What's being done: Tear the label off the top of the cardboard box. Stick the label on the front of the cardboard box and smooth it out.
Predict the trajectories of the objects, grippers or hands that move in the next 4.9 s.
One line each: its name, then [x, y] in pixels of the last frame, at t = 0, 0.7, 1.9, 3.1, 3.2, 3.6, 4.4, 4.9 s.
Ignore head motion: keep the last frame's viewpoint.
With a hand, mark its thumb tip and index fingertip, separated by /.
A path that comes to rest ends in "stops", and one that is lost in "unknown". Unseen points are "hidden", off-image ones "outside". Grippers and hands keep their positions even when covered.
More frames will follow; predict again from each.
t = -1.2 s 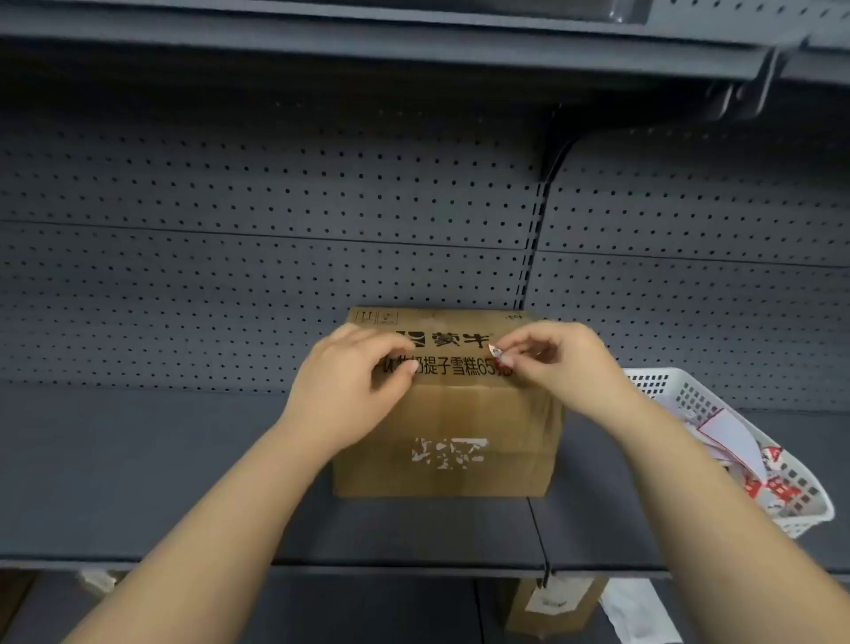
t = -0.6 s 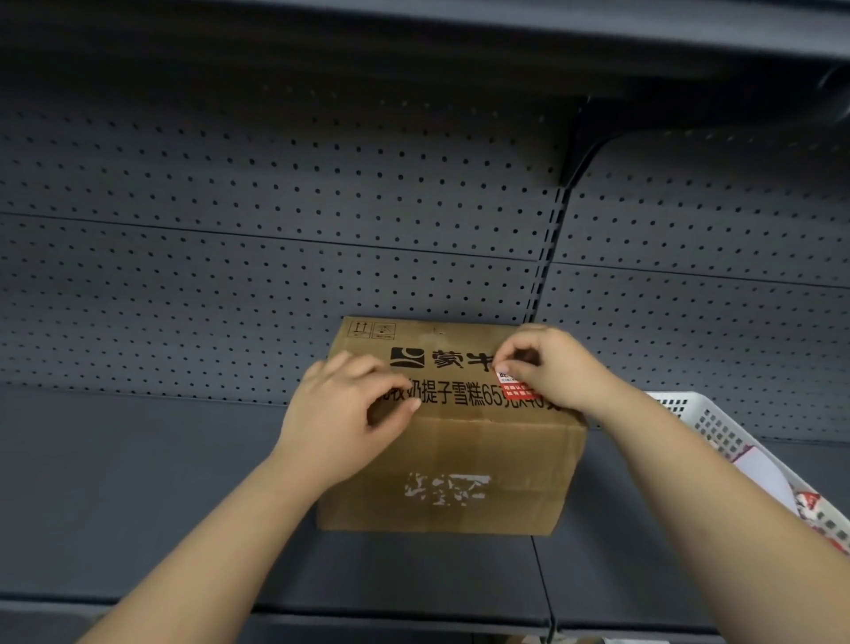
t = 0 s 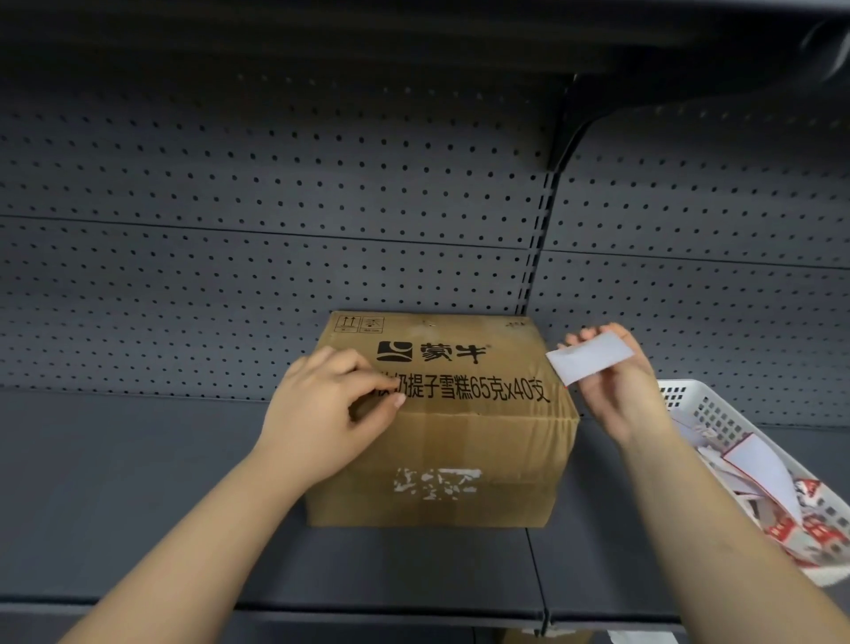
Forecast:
red and white label sticker: [590, 357] [625, 442] [465, 551] [446, 501] [445, 498] [450, 493] [437, 485] [437, 486]
left hand: [401, 394]/[399, 385] [425, 449]/[429, 429] [440, 527]/[428, 525] [417, 481]/[400, 493] [417, 478]/[400, 491] [424, 466]/[407, 490] [409, 455]/[380, 486] [409, 533]/[423, 463]
right hand: [592, 336]/[598, 331] [638, 405]/[649, 397] [471, 523]/[476, 537] [469, 485]/[479, 478] [471, 481]/[480, 478] [474, 470]/[488, 487] [468, 464]/[500, 500] [463, 525]/[447, 468]

